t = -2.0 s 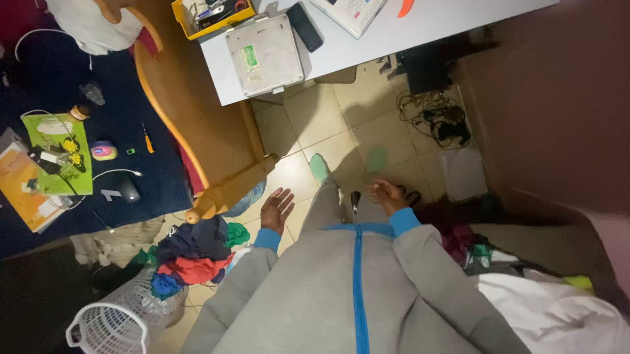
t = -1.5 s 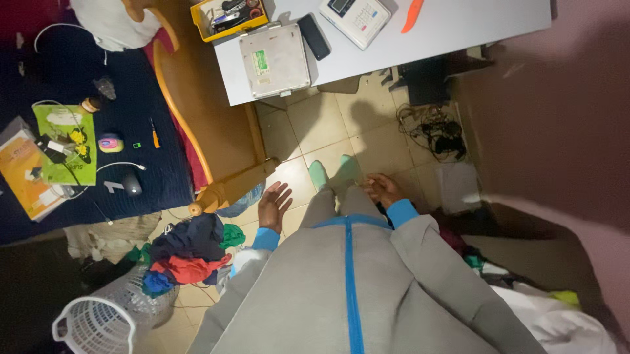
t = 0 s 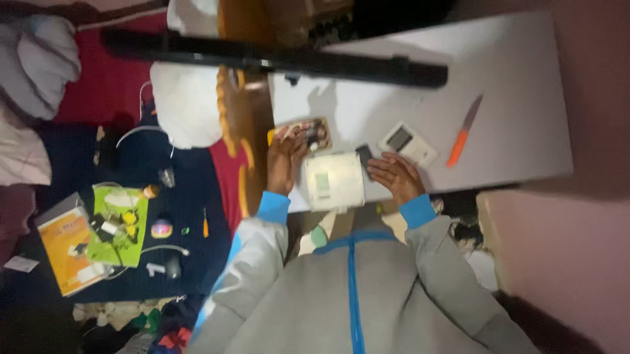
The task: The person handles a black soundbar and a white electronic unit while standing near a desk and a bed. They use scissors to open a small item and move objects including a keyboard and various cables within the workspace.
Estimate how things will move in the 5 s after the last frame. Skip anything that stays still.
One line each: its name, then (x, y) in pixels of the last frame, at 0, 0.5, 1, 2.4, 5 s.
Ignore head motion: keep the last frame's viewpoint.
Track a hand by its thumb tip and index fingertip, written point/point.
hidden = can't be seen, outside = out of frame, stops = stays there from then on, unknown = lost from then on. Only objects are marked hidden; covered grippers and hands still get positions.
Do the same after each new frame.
long black soundbar: (276, 59) (290, 66) outside outside outside
left hand: (290, 138)/(288, 128) (281, 67)/(283, 68) outside outside outside
right hand: (392, 162)/(382, 157) (387, 98)/(372, 101) (411, 6)/(392, 11) outside outside

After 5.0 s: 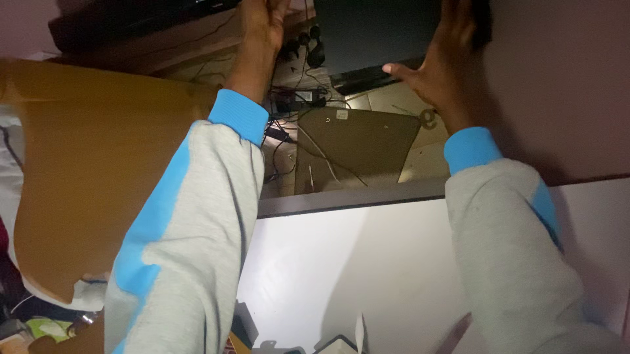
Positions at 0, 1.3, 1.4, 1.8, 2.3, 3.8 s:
long black soundbar: (177, 12) (153, 53) (152, 69) (141, 93) (138, 86) (156, 66)
left hand: outside (269, 17)/(278, 21) (268, 22)/(278, 28) (237, 37)/(250, 33) (222, 43)/(228, 30) (176, 52)/(188, 41)
right hand: (390, 74)/outside (389, 76)/(444, 3) (388, 75)/outside (392, 73)/outside (389, 73)/outside (408, 71)/(463, 10)

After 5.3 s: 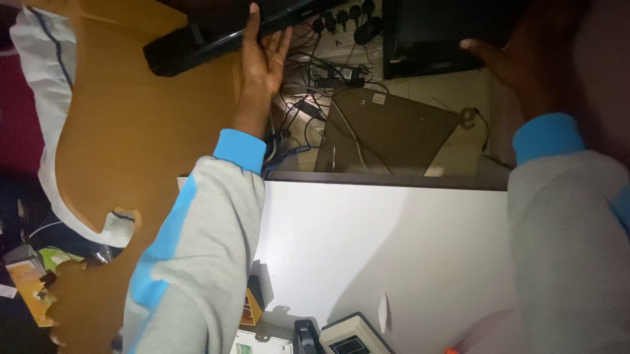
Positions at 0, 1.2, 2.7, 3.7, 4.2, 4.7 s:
long black soundbar: (251, 24) (251, 42) (259, 46) (284, 23) (251, 16) (215, 9)
left hand: (257, 20)/(255, 20) (235, 44)/(250, 42) (230, 58)/(240, 57) (239, 50)/(265, 59) (93, 97)/(35, 64) (131, 120)/(81, 76)
right hand: (472, 50)/outside (451, 41)/outside (446, 27)/outside outside unknown

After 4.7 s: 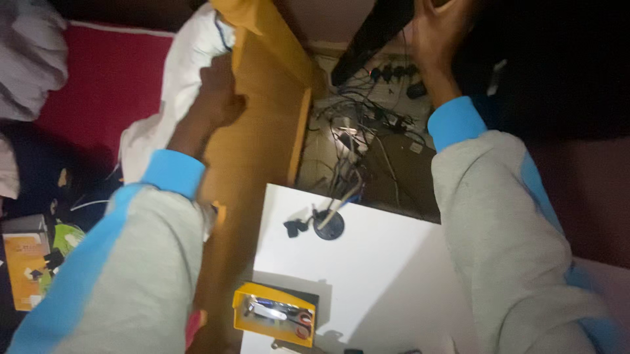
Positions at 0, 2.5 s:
long black soundbar: (376, 34) (329, 31)
left hand: (247, 98)/(230, 44) (252, 101)/(240, 52)
right hand: outside (347, 4)/outside

